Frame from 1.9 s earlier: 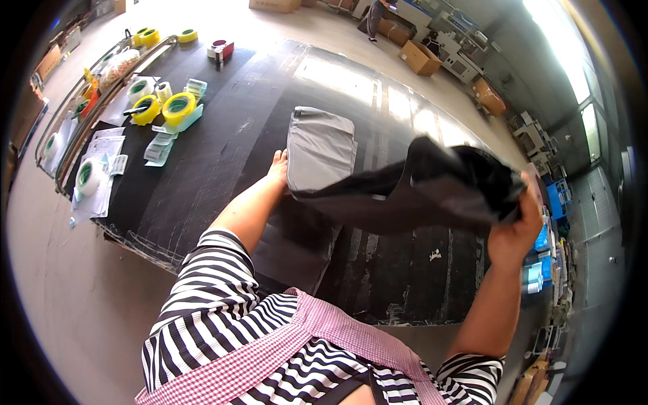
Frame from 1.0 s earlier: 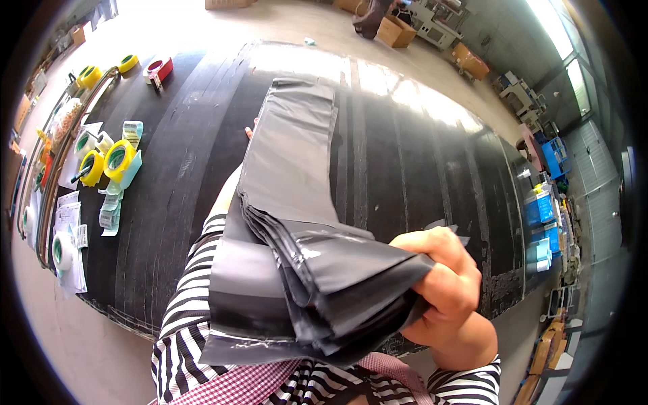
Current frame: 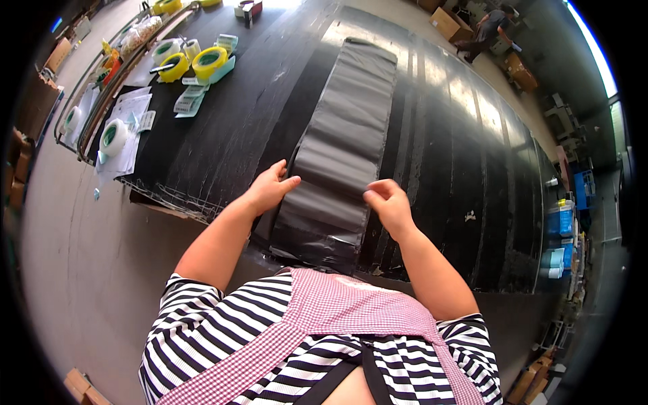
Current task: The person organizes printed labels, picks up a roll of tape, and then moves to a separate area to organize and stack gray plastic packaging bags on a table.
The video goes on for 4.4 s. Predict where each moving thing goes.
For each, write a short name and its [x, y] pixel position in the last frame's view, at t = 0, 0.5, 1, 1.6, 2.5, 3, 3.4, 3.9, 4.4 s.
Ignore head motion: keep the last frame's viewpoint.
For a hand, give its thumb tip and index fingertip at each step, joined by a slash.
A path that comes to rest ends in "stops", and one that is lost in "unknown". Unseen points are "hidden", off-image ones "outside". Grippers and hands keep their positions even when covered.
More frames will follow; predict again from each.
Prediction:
stack of gray plastic bags: [339, 152] [360, 142] [347, 139] [299, 94] [291, 101] [289, 87] [279, 97] [279, 99] [271, 103]
left hand: [298, 177]/[284, 164] [340, 166]/[321, 164] [308, 169]/[293, 145] [253, 138]/[246, 121] [247, 170]/[249, 143] [245, 144]/[249, 123] [237, 174]/[241, 149] [228, 186]/[236, 173] [228, 187]/[236, 184]
right hand: [367, 202]/[372, 191] [378, 173]/[375, 179] [352, 171]/[375, 162] [299, 129]/[315, 123] [285, 131]/[304, 111] [283, 96]/[302, 82] [288, 103]/[303, 84] [276, 150]/[279, 129] [275, 158]/[278, 129]

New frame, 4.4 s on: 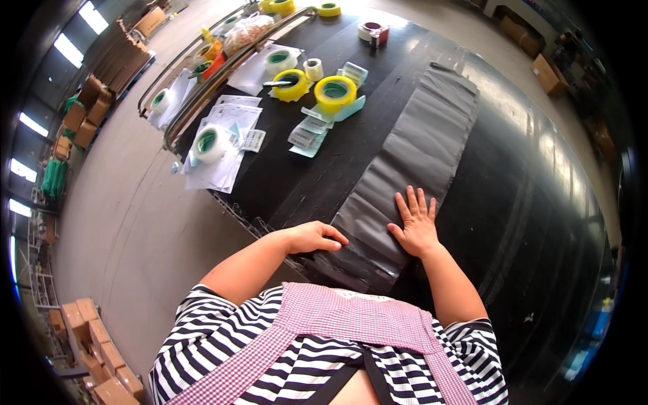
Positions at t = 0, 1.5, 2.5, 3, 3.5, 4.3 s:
stack of gray plastic bags: [405, 174] [422, 167] [421, 159] [422, 169] [444, 123] [441, 117]
left hand: [339, 248]/[347, 244] [394, 185]/[403, 175] [325, 239]/[328, 228] [334, 235]/[343, 226] [407, 56]/[414, 57] [408, 134]/[403, 120]
right hand: [390, 226]/[401, 195] [440, 197]/[416, 197] [408, 246]/[400, 224] [402, 255]/[395, 230] [444, 160]/[450, 156] [453, 147]/[469, 144]

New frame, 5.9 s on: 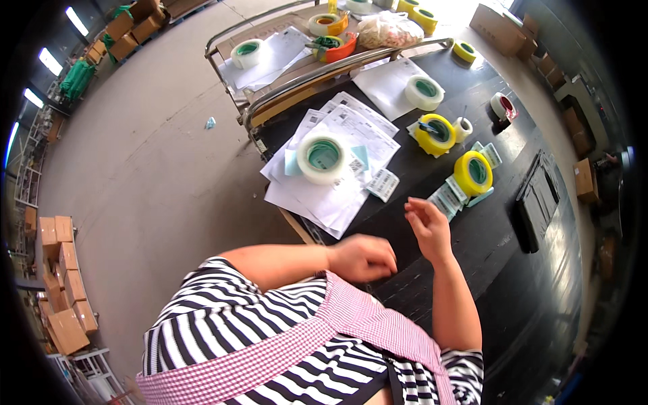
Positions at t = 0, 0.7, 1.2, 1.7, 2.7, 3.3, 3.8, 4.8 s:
clear tape roll with green core: [323, 158] [335, 164] [337, 172] [330, 179] [337, 178] [339, 179] stops
printed paper sheets with blue label strip: [326, 173] [326, 173] [335, 159] [326, 174] [334, 156] [336, 158] [347, 168] [355, 169]
white printed order sheet: hidden hidden hidden [296, 79] [296, 79] [296, 80] [319, 105] [337, 104]
left hand: [385, 272]/[390, 270] [308, 150]/[310, 136] [309, 161]/[311, 146] [304, 162]/[306, 160] [305, 147]/[305, 108] [319, 152]/[310, 111] [328, 163]/[336, 155] [348, 160]/[344, 146]
right hand: [409, 215]/[409, 202] [352, 169]/[362, 165] [354, 173]/[361, 169] [345, 178]/[351, 163] [353, 179]/[357, 166] [357, 183]/[362, 168] [359, 189]/[364, 170] [359, 193]/[364, 172]

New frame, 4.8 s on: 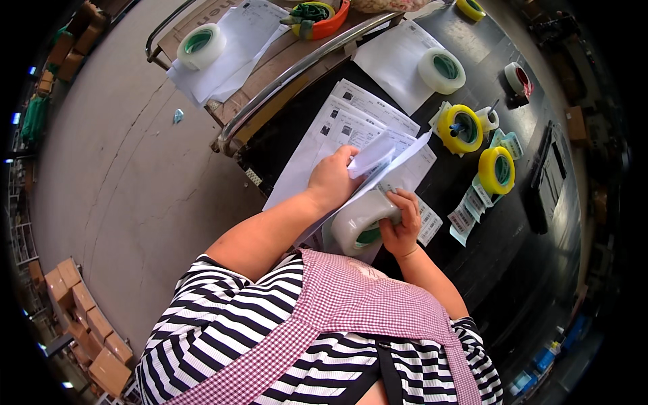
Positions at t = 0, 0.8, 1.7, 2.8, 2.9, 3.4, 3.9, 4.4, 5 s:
clear tape roll with green core: [364, 223] hidden [370, 214] [350, 206] [349, 204] [419, 220] [436, 219] [458, 231] [491, 219]
printed paper sheets with blue label strip: [375, 187] [412, 203] [350, 181] [348, 233] [348, 232] hidden hidden hidden hidden
white printed order sheet: [373, 155] [384, 187] [311, 136] [274, 202] [284, 204] [333, 213] [355, 202] [347, 202] [348, 206]
strip of barcode labels with shipping label: hidden hidden hidden [356, 173] [370, 162] [395, 180] [391, 188] [393, 192] [386, 190]
left hand: [364, 177]/[356, 156] [382, 208]/[376, 182] [310, 151]/[310, 139] [247, 149]/[261, 119] [263, 147]/[279, 123] [323, 164]/[335, 152] [342, 161]/[337, 147] [339, 155]/[335, 139] [339, 161]/[331, 120]
right hand: [384, 218]/[390, 196] [393, 226]/[399, 203] [388, 209]/[394, 190] [359, 182]/[364, 164] [359, 184]/[365, 165] [410, 199]/[410, 179] [411, 217]/[431, 194] [445, 223]/[455, 204] [498, 199]/[477, 183]

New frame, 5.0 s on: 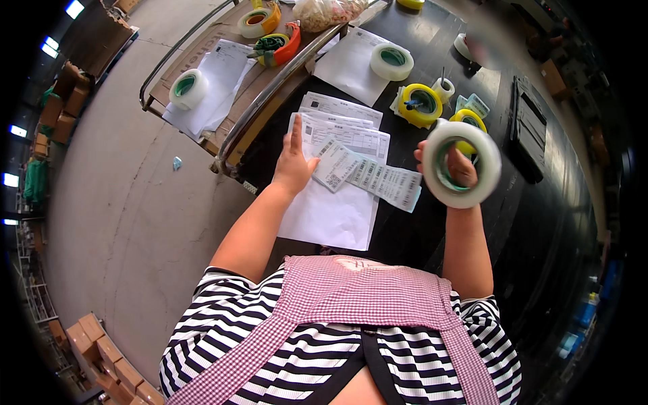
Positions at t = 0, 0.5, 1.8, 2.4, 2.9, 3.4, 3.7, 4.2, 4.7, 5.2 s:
clear tape roll with green core: [461, 164] [441, 164] [352, 156] [346, 149] [338, 197] [344, 202] stops
strip of barcode labels with shipping label: [367, 175] [370, 177] [334, 198] [331, 192] [339, 180] [339, 177] stops
left hand: [320, 160]/[305, 126] [333, 170]/[342, 149] [302, 201]/[294, 195] [312, 182]/[300, 182] [307, 182]/[295, 173] stops
right hand: [460, 144]/[435, 136] [437, 148]/[418, 141] [361, 144]/[365, 141] [358, 146]/[361, 148] [351, 185]/[359, 179] [355, 192]/[363, 186] stops

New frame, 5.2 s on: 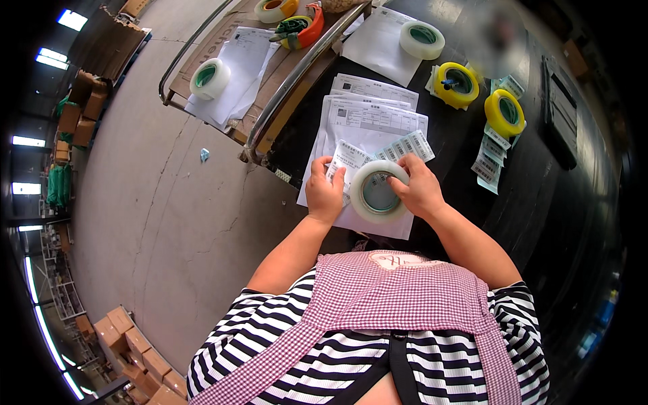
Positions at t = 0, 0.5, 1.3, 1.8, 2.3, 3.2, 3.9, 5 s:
clear tape roll with green core: [380, 191] [370, 178] [361, 166] [361, 166] [361, 166] hidden hidden hidden
strip of barcode labels with shipping label: [378, 158] [375, 151] [407, 157] [407, 157] hidden hidden hidden hidden
left hand: [342, 169]/[331, 161] [335, 166]/[324, 157] [440, 212]/[450, 200] [492, 338]/[499, 329] [523, 357]/[526, 353] [529, 391]/[530, 388] outside [546, 395]/[546, 393]
right hand: [392, 180]/[401, 169] [383, 165]/[393, 159] [453, 315]/[455, 309] [452, 359]/[454, 355] [467, 378]/[468, 374] [469, 398]/[465, 399] outside outside

